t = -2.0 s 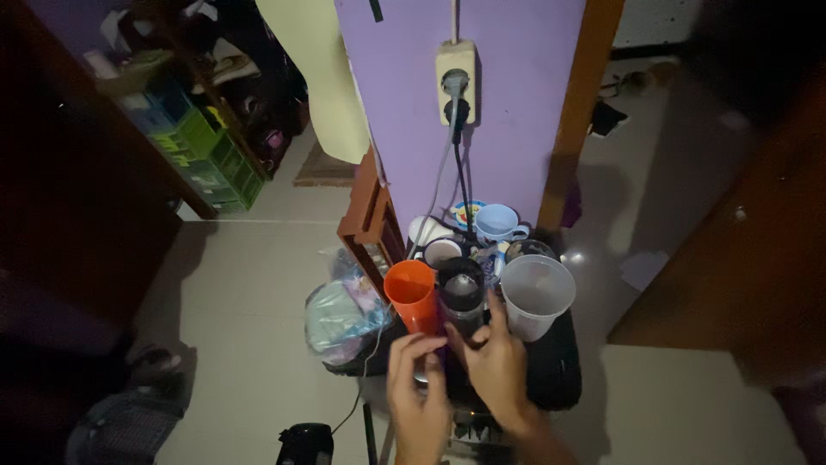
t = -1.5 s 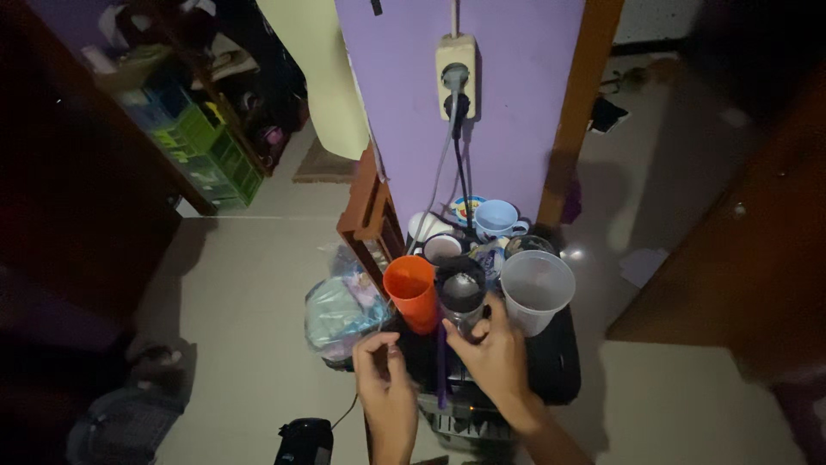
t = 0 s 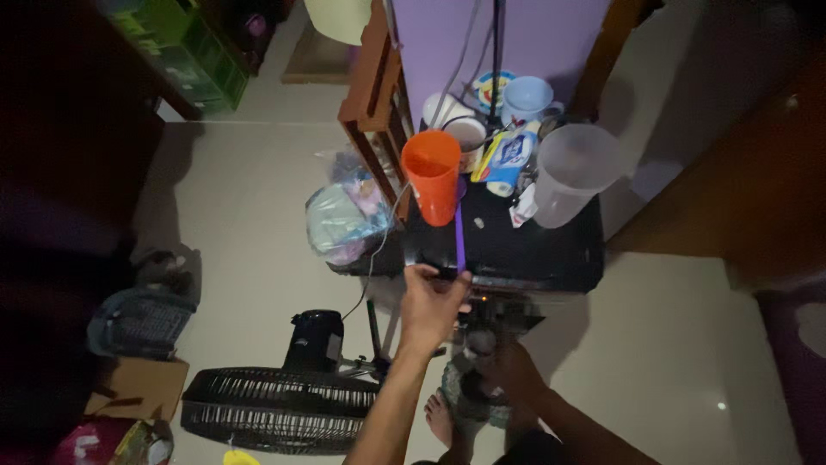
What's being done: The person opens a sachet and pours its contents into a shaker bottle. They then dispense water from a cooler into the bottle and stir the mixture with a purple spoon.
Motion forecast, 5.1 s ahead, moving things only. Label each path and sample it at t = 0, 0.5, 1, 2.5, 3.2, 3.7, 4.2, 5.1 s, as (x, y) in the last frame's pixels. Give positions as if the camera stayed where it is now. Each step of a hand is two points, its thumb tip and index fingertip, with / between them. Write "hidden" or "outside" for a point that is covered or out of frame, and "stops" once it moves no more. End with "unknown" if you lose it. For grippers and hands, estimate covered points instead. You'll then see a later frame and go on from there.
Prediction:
clear shaker bottle with black rim: (481, 345) (483, 337) (475, 322) (450, 321) stops
long purple spoon: (460, 229) (460, 229) (460, 229) (460, 229) (466, 235) (476, 238) stops
left hand: (466, 275)/(435, 272) (431, 316)/(416, 303) (445, 436)/(445, 430) (450, 462)/(452, 444) outside outside/(461, 436) outside/(442, 458) outside/(459, 462)
right hand: (477, 371)/(481, 340) (479, 354)/(489, 342) (484, 312)/(476, 311) (471, 334)/(472, 304) (467, 294)/(466, 263) (470, 323)/(454, 272) (464, 314)/(449, 268) (471, 300)/(459, 273)

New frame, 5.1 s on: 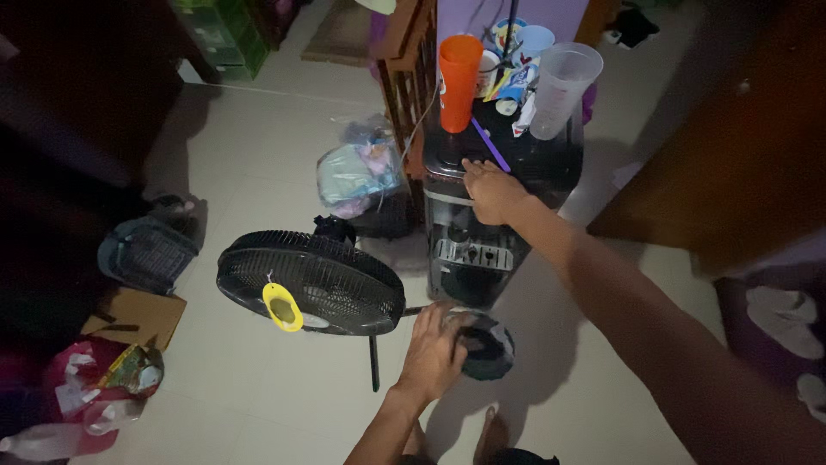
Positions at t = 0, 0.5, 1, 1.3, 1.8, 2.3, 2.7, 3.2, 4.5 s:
left hand: (460, 346)/(461, 316) (462, 350)/(466, 317) (467, 347)/(472, 317) (468, 348)/(472, 316) (463, 352)/(466, 321) (466, 350)/(468, 317) (472, 349)/(476, 318) (479, 347)/(483, 321) (472, 317)/(468, 283)
right hand: (479, 202)/(471, 181) (479, 204)/(472, 185) (479, 205)/(473, 193) (477, 198)/(473, 189) (481, 202)/(475, 192) (479, 203)/(477, 194) (480, 202)/(480, 195) (478, 204)/(478, 197) (476, 252)/(483, 243)

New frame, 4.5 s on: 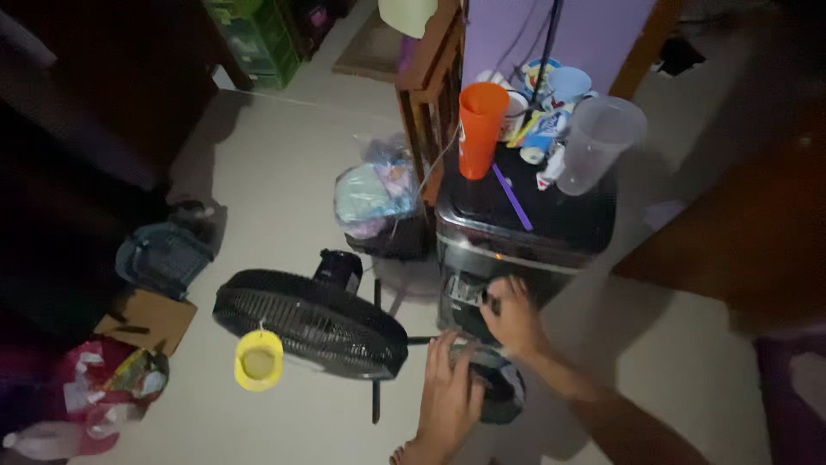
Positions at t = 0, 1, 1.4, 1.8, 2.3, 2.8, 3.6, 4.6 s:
clear shaker bottle with black rim: (470, 279) (472, 297) (469, 312) (488, 325) (486, 303) (488, 342) (471, 335) (446, 342)
large translucent plastic cup: (598, 143) (598, 143) (598, 143) (598, 143) (598, 143) (598, 143) (598, 143) (479, 325)
left hand: (475, 383)/(473, 345) (445, 398)/(442, 389) (449, 388)/(454, 378) (491, 359)/(460, 316) (501, 322)/(480, 282) (498, 357)/(488, 323) (487, 353)/(463, 311) (451, 355)/(433, 315)
right hand: (486, 303)/(493, 294) (465, 305)/(479, 290) (474, 308)/(472, 303) (477, 343)/(487, 313) (479, 326)/(494, 291) (480, 365)/(494, 334) (579, 183)/(651, 141) (470, 342)/(496, 309)

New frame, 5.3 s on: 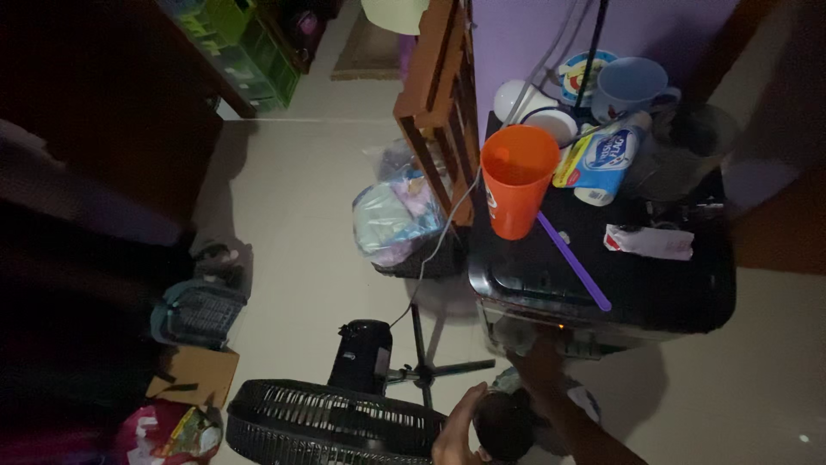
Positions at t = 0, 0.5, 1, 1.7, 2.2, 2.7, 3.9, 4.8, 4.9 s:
clear shaker bottle with black rim: (501, 426) (504, 395) (533, 376) (540, 351) (531, 352) (555, 350) (585, 357) (586, 353) (590, 352)
long purple spoon: (573, 261) (573, 261) (573, 261) (573, 261) (564, 246) (768, 224) (692, 364) (680, 351) (684, 345)
left hand: (486, 428)/(478, 387) (517, 420)/(488, 352) (563, 401)/(530, 350) (586, 378)/(524, 323) (581, 381)/(526, 331) (599, 377)/(545, 321) (633, 396)/(574, 333) (634, 396)/(574, 332) (639, 396)/(578, 327)
right hand: (505, 352)/(533, 318) (503, 361)/(530, 329) (535, 413)/(535, 353) (563, 403)/(556, 341) (586, 297)/(578, 272) outside (700, 358)/(658, 342) (690, 340)/(653, 327) (692, 338)/(661, 322)

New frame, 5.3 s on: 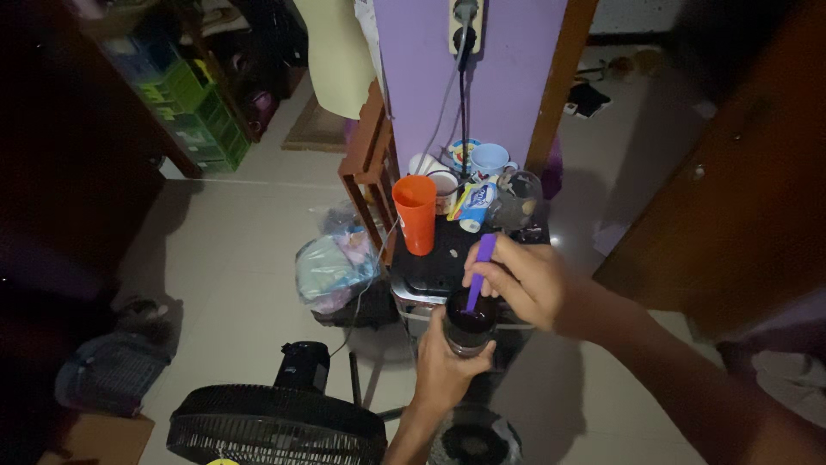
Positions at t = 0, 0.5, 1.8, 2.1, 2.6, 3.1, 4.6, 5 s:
long purple spoon: (479, 275) (482, 280) (485, 295) (483, 296) (486, 301) (481, 303) (511, 303) (511, 302)
right hand: (484, 270)/(474, 267) (487, 276)/(479, 274) (487, 292)/(480, 283) (485, 294)/(479, 283) (487, 297)/(479, 288) (486, 295)/(475, 288) (506, 307)/(500, 302) (510, 304)/(502, 302)

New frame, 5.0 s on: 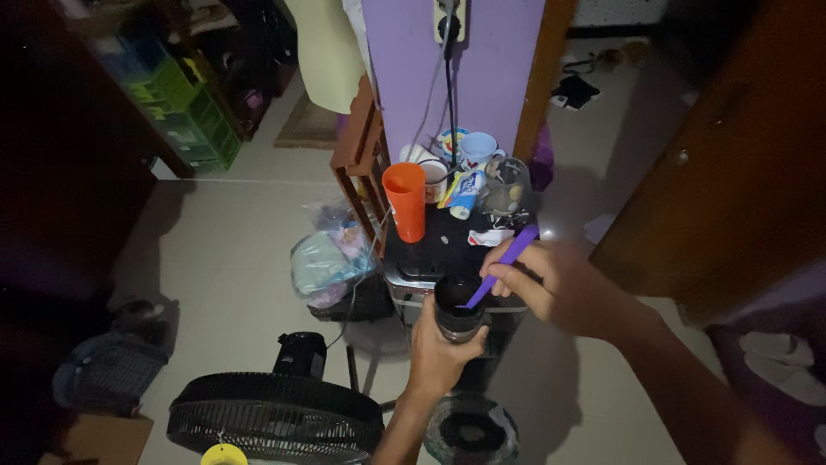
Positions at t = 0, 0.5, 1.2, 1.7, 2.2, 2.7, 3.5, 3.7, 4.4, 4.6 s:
long purple spoon: (498, 270) (492, 267) (496, 263) (494, 262) (502, 252) (492, 256) (514, 237) (517, 234) (508, 256) (506, 256)
right hand: (497, 274)/(491, 274) (493, 273)/(483, 268) (498, 268)/(486, 266) (494, 264)/(483, 268) (507, 248)/(498, 252) (491, 259)/(481, 257) (526, 216)/(516, 232) (523, 219)/(512, 233) (511, 251)/(503, 259) (509, 251)/(501, 259)

